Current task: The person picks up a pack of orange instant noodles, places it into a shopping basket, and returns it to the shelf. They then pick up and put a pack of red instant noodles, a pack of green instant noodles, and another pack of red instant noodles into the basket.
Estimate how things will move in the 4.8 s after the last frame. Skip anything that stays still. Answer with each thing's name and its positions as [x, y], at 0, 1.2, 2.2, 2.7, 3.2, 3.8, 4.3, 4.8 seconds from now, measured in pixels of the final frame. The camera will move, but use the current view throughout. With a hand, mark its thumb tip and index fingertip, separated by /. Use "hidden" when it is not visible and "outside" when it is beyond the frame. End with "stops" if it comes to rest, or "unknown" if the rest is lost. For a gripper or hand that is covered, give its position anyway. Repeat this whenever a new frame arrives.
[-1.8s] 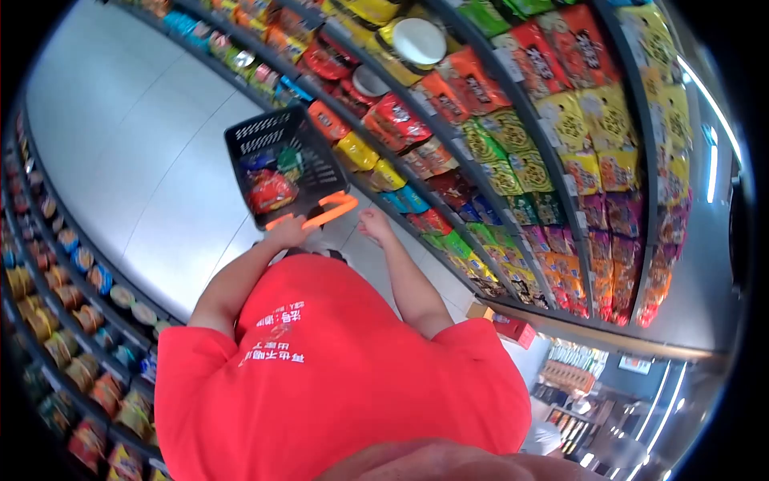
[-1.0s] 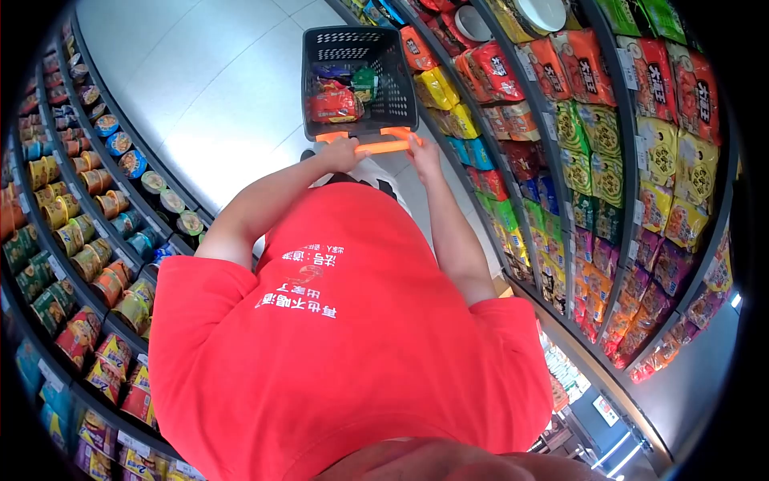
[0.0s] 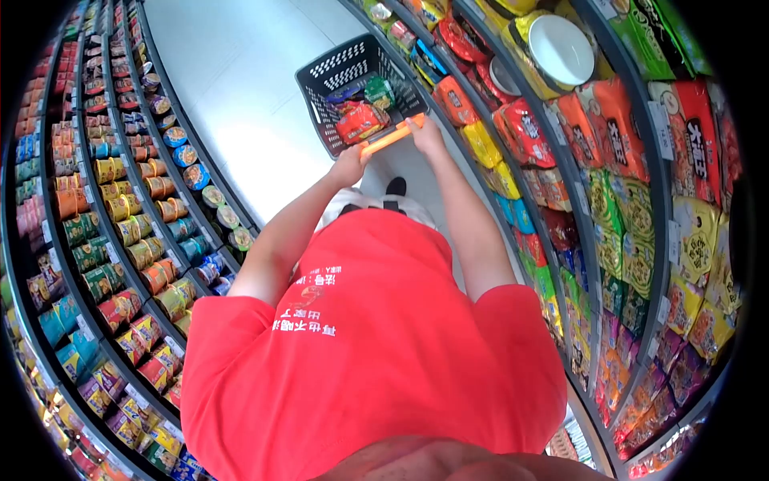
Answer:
black shopping basket with orange handle: [359, 96] [305, 43] outside outside outside outside stops
orange-red instant noodle multipack: [361, 123] [311, 75] [290, 28] [282, 19] [279, 22] [274, 21] stops
left hand: [370, 156]/[363, 148] [323, 89]/[322, 88] [287, 36]/[289, 33] [279, 24]/[280, 26] [277, 35]/[283, 30] [265, 41]/[273, 36] stops
right hand: [405, 120]/[417, 122] [379, 64]/[387, 68] [323, 8]/[337, 14] [320, 2]/[334, 6] [324, 5]/[341, 9] [308, 9]/[334, 9] stops

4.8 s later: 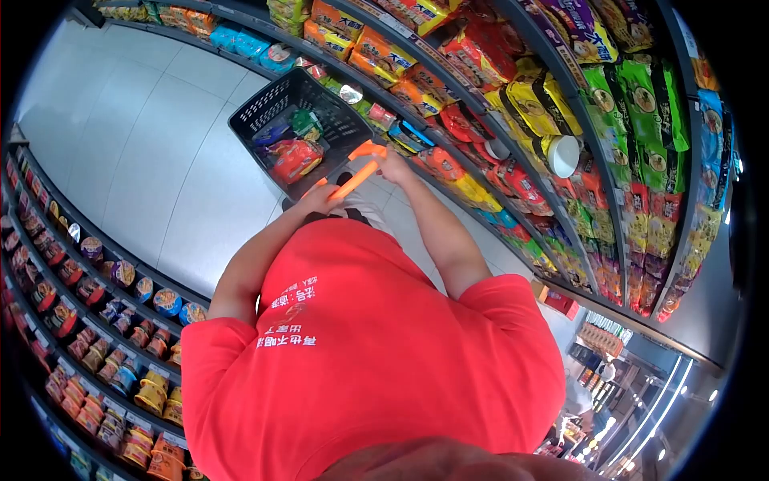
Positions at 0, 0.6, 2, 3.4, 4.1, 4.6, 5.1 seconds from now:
orange-red instant noodle multipack: [296, 159] [293, 160] [289, 149] [281, 124] [292, 135] [293, 141] [294, 153]
left hand: [342, 202]/[341, 190] [341, 202]/[340, 191] [324, 173]/[327, 180] [242, 153]/[251, 156] [244, 143]/[269, 134] [242, 148]/[272, 140] [244, 157]/[271, 149]
right hand: [372, 154]/[388, 144] [372, 154]/[389, 145] [325, 149]/[329, 146] [303, 111]/[301, 118] [333, 88]/[319, 101] [325, 110]/[324, 123] [327, 120]/[323, 129]

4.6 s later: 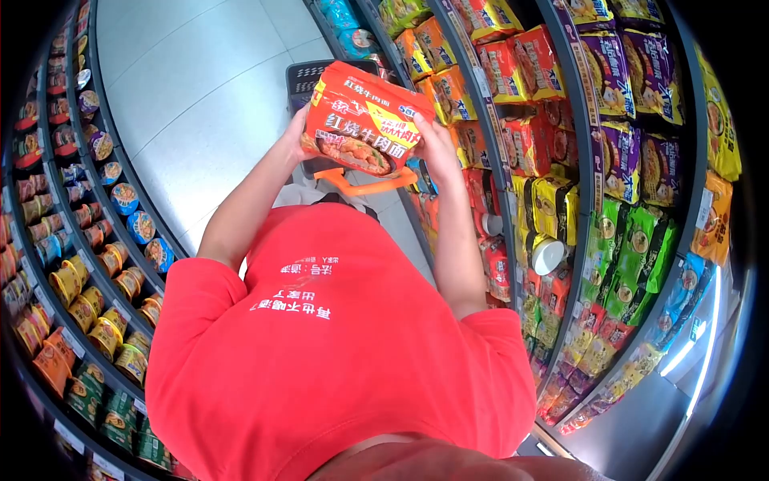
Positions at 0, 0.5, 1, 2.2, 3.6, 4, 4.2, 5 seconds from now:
orange-red instant noodle multipack: [367, 121] [359, 130] [357, 129] [401, 147] [454, 143] [500, 138] [524, 135] [528, 141]
right hand: [419, 115]/[406, 124] [411, 123]/[397, 128] [411, 121]/[396, 125] [461, 151]/[445, 154] [522, 176]/[508, 168] [551, 175]/[539, 170] [570, 177]/[559, 174] [568, 175]/[568, 178]

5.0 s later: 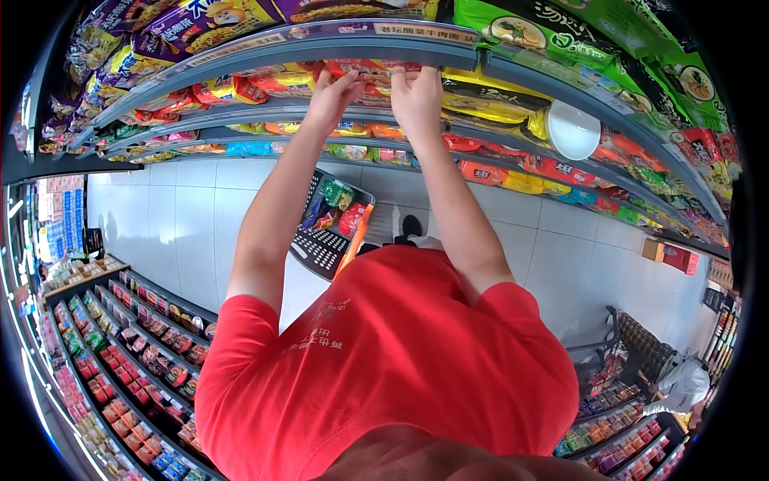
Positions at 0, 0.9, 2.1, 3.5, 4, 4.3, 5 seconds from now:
black shopping basket with orange handle: [327, 222] [327, 222] [312, 218] [266, 214] [248, 213] [235, 213] [223, 213]
left hand: [352, 74]/[345, 67] [337, 222]/[335, 221] [346, 266]/[343, 263] [273, 254]/[276, 249] [250, 241]/[255, 240] [231, 235]/[236, 238] [216, 235]/[219, 234]
right hand: [399, 71]/[412, 65] [352, 192]/[352, 187] [342, 231]/[348, 235] [273, 208]/[281, 208] [246, 201]/[254, 204] [230, 200]/[238, 203] [210, 201]/[217, 204]

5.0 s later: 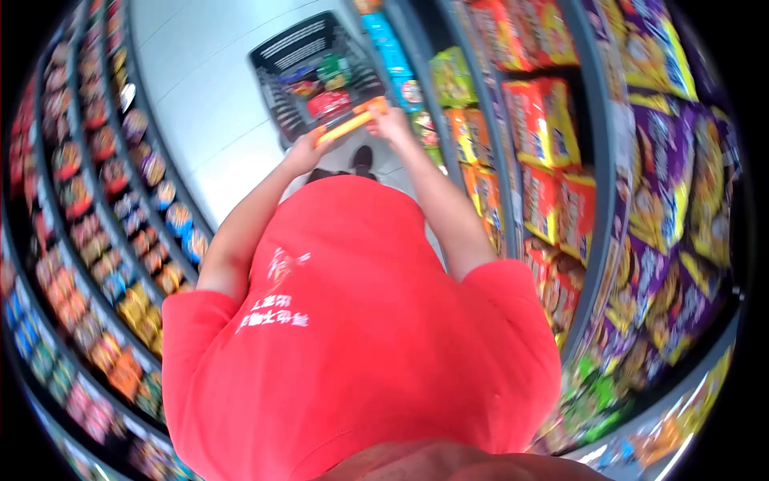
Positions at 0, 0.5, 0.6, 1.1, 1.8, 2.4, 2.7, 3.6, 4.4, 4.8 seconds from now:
black shopping basket with orange handle: [316, 78] [292, 62] [289, 58] [272, 56] [264, 53] [263, 47] [273, 49] [271, 42] [274, 15] [275, 11]
left hand: [330, 142]/[324, 133] [283, 123]/[283, 116] [279, 119]/[280, 114] [269, 118]/[272, 111] [266, 118]/[271, 113] [257, 97]/[258, 92] [60, 105]/[62, 103] unknown
right hand: [370, 106]/[367, 114] [329, 96]/[332, 104] [326, 94]/[330, 102] [325, 94]/[329, 107] [326, 94]/[328, 104] [325, 90]/[324, 97] [322, 84]/[320, 93] [319, 77]/[318, 84] [315, 45]/[315, 50] [314, 40]/[315, 45]

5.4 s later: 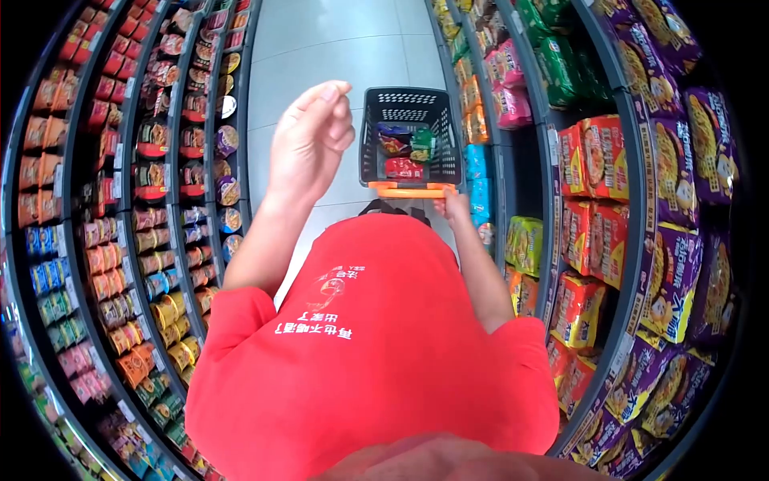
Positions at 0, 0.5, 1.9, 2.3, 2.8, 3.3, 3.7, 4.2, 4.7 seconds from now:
black shopping basket with orange handle: [410, 139] [409, 139] [413, 131] [397, 105] [378, 75] [379, 54] [388, 38] [393, 25] [380, 25]
left hand: [328, 91]/[348, 86] [351, 93]/[372, 87] [402, 103]/[383, 116] [353, 94]/[349, 101] [307, 88]/[307, 90] [318, 70]/[316, 70] [326, 60]/[322, 64] [350, 41]/[355, 43] [297, 54]/[293, 57]
right hand: [445, 187]/[440, 190] [445, 185]/[441, 189] [436, 177]/[434, 178] [433, 148]/[428, 152] [418, 116]/[414, 123] [420, 87]/[418, 92] [414, 66]/[413, 71] [408, 51]/[416, 57] [400, 54]/[402, 57]

